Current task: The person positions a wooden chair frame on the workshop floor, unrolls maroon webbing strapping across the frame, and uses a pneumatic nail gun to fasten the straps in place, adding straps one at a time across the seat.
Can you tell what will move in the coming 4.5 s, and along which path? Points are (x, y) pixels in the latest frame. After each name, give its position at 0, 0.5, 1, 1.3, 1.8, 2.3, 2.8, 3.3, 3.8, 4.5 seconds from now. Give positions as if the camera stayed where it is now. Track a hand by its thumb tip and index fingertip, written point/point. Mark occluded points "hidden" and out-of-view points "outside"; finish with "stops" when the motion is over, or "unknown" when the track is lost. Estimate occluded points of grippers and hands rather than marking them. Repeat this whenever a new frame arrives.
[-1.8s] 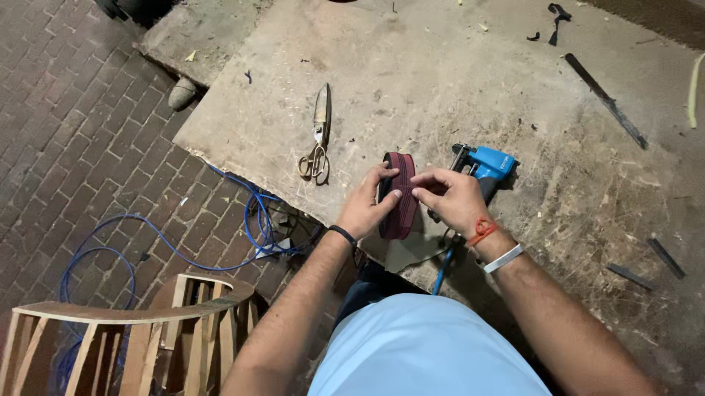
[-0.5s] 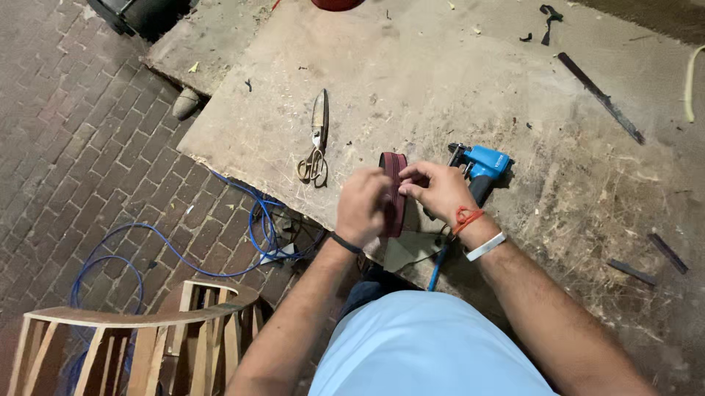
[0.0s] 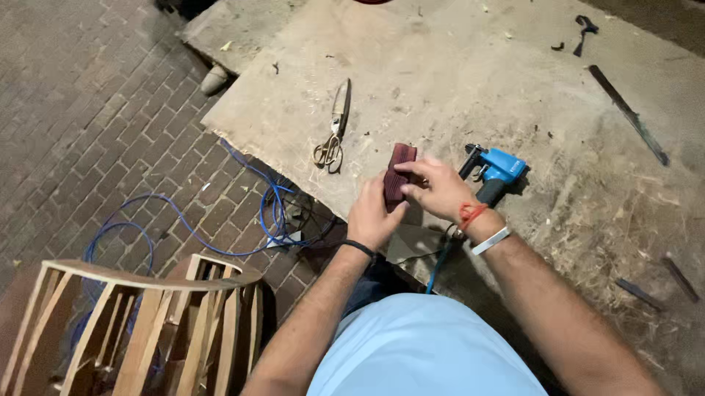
roll of maroon webbing: (400, 176) (378, 205) (286, 272) (223, 367) (162, 395) (225, 305) outside outside outside outside
left hand: (406, 209)/(388, 172) (291, 239)/(289, 237) (259, 347)/(265, 336) outside/(290, 370) outside outside outside outside outside outside
right hand: (408, 190)/(400, 167) (387, 205)/(393, 180) (303, 283)/(299, 265) (236, 394)/(234, 359) outside/(177, 371) (248, 325)/(238, 295) (152, 384)/(148, 371) outside outside outside

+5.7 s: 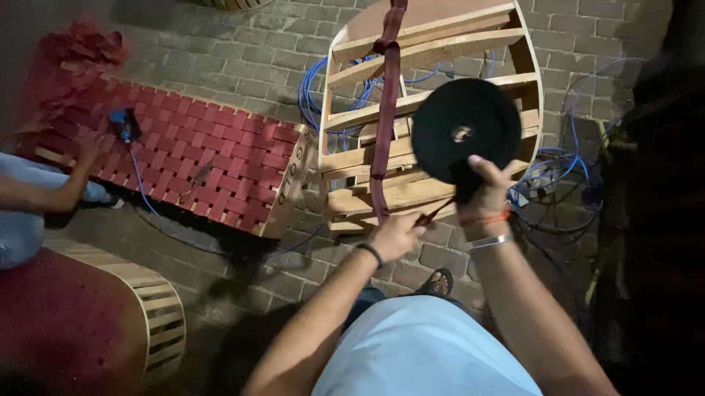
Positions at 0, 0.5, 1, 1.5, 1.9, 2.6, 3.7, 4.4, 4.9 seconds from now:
roll of maroon webbing: (465, 132) (494, 145) (486, 175) (491, 214) (609, 234) (542, 247) (566, 260) (535, 269) (434, 279)
left hand: (423, 230)/(427, 217) (357, 258)/(353, 227) (359, 259)/(364, 255) (442, 293)/(451, 262) (372, 295)/(381, 280) (416, 302)/(419, 291) (326, 291)/(332, 276) (389, 315)/(391, 307) (417, 296)/(436, 282)
right hand: (473, 161)/(486, 139) (494, 172)/(493, 172) (495, 201)/(520, 168) (509, 250)/(515, 226) (633, 281)/(669, 240) (582, 288)/(577, 256) (599, 303)/(589, 266) (556, 328)/(564, 280) (472, 341)/(456, 289)

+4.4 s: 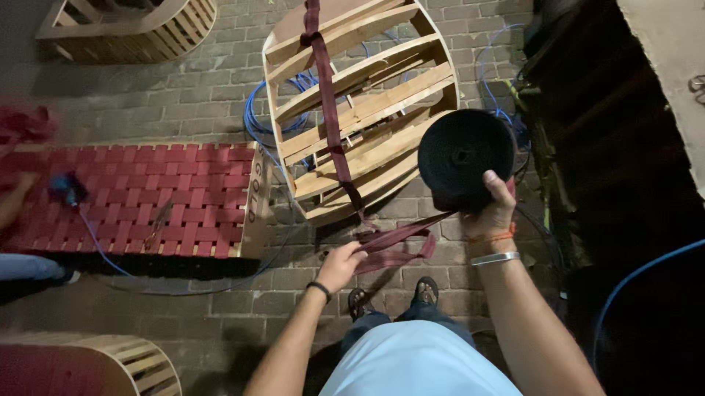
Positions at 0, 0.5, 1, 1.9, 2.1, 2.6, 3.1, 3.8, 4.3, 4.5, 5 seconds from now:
roll of maroon webbing: (465, 158) (390, 189) (355, 245) (392, 175) (414, 167) (463, 148) (442, 154) (377, 198) (353, 245) (337, 246) (374, 230)
left hand: (368, 254)/(369, 251) (382, 212)/(397, 205) (351, 243)/(353, 205) (412, 249)/(408, 238) (375, 254)/(373, 253) (301, 271)/(289, 250) (374, 266)/(372, 260) (365, 224)/(386, 205) (343, 234)/(354, 202) (333, 234)/(351, 199) (371, 240)/(356, 201)
right hand: (484, 178)/(483, 150) (428, 210)/(407, 186) (506, 164)/(509, 176) (415, 189)/(412, 166) (445, 169)/(434, 144) (490, 155)/(467, 140) (481, 173)/(463, 148) (422, 224)/(398, 187) (481, 170)/(482, 178) (472, 192)/(471, 189) (379, 242)/(376, 205)

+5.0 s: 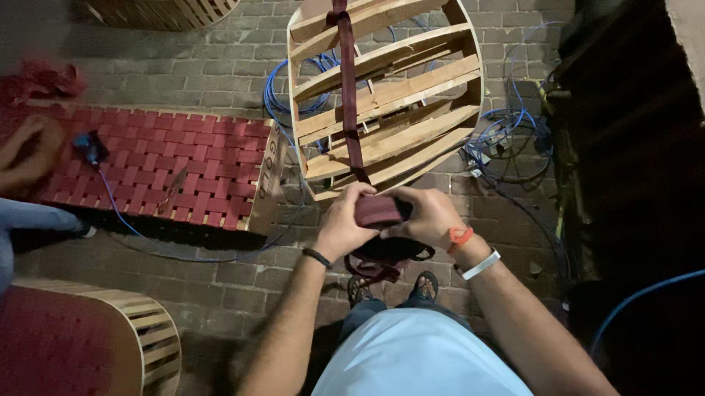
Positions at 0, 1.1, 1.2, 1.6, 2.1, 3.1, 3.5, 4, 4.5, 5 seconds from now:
roll of maroon webbing: (382, 220) (375, 201) (367, 199) (364, 208) (392, 162) (420, 138) (419, 142) (418, 140) (414, 134) (413, 140)
left hand: (378, 230)/(367, 190) (363, 222)/(349, 189) (360, 219)/(347, 190) (357, 212)/(358, 190) (414, 240)/(414, 217) (420, 217)/(419, 217) (359, 219)/(345, 191) (341, 236)/(322, 216) (358, 240)/(348, 231) (365, 249)/(367, 237)
right hand: (386, 233)/(387, 195) (395, 218)/(392, 181) (391, 216)/(391, 175) (375, 230)/(363, 186) (403, 174)/(412, 137) (422, 160)/(451, 114) (414, 169)/(446, 118) (412, 165)/(449, 111) (408, 162)/(447, 105) (407, 163)/(451, 100)

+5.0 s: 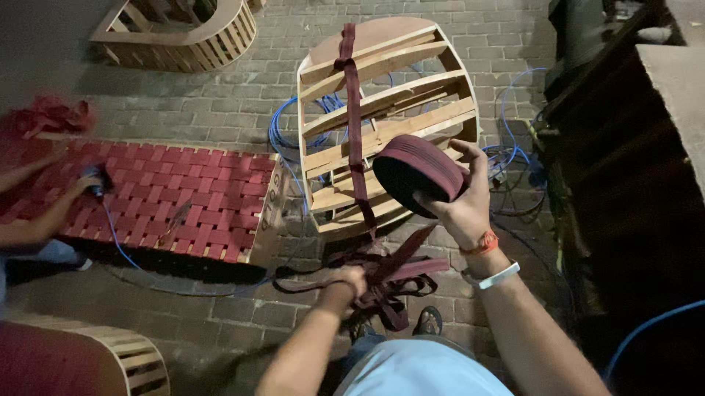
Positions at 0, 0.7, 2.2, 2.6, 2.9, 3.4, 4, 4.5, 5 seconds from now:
roll of maroon webbing: (419, 176) (429, 165) (465, 147) (459, 144) (463, 130) (462, 126) (477, 115) (477, 116) (486, 115)
left hand: (372, 281)/(373, 269) (405, 285)/(407, 236) (435, 262)/(421, 219) (434, 266)/(426, 253) (484, 230)/(459, 175) (476, 221)/(465, 220) (439, 244)/(435, 240) (426, 256)/(419, 237) (490, 205)/(476, 162)
right hand: (416, 196)/(455, 141) (427, 188)/(463, 124) (457, 164)/(517, 110) (459, 158)/(520, 100) (458, 148)/(522, 87) (458, 143)/(520, 79) (474, 134)/(544, 70) (472, 131)/(541, 74) (478, 130)/(540, 77)

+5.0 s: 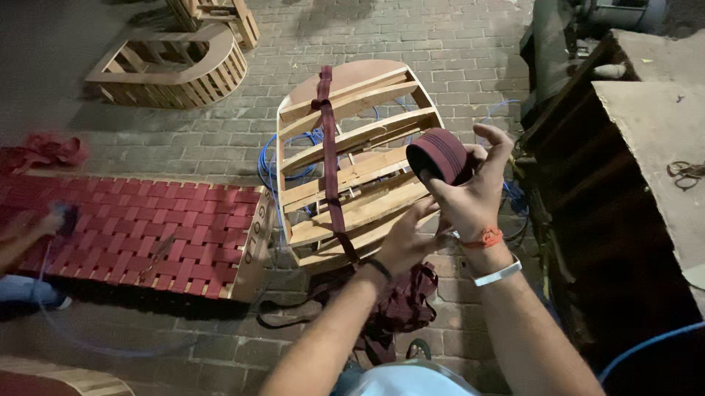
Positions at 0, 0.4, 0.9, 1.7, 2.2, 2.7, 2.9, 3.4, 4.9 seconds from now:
roll of maroon webbing: (437, 158) (450, 160) (461, 156) (469, 164) (474, 163) (466, 151) (455, 144) (449, 141) (514, 227)
left hand: (450, 242)/(437, 200) (407, 297)/(401, 253) (414, 321)/(400, 264) (482, 235)/(460, 188) (494, 218)/(475, 175) (453, 219)/(449, 213) (459, 215)/(456, 200) (444, 208)/(447, 196) (522, 222)/(523, 220)
right hand: (425, 174)/(475, 127) (443, 178)/(497, 126) (449, 174)/(509, 123) (459, 181)/(518, 133) (467, 181)/(525, 131) (457, 160)/(517, 116) (448, 153)/(501, 109) (439, 143)/(486, 112) outside

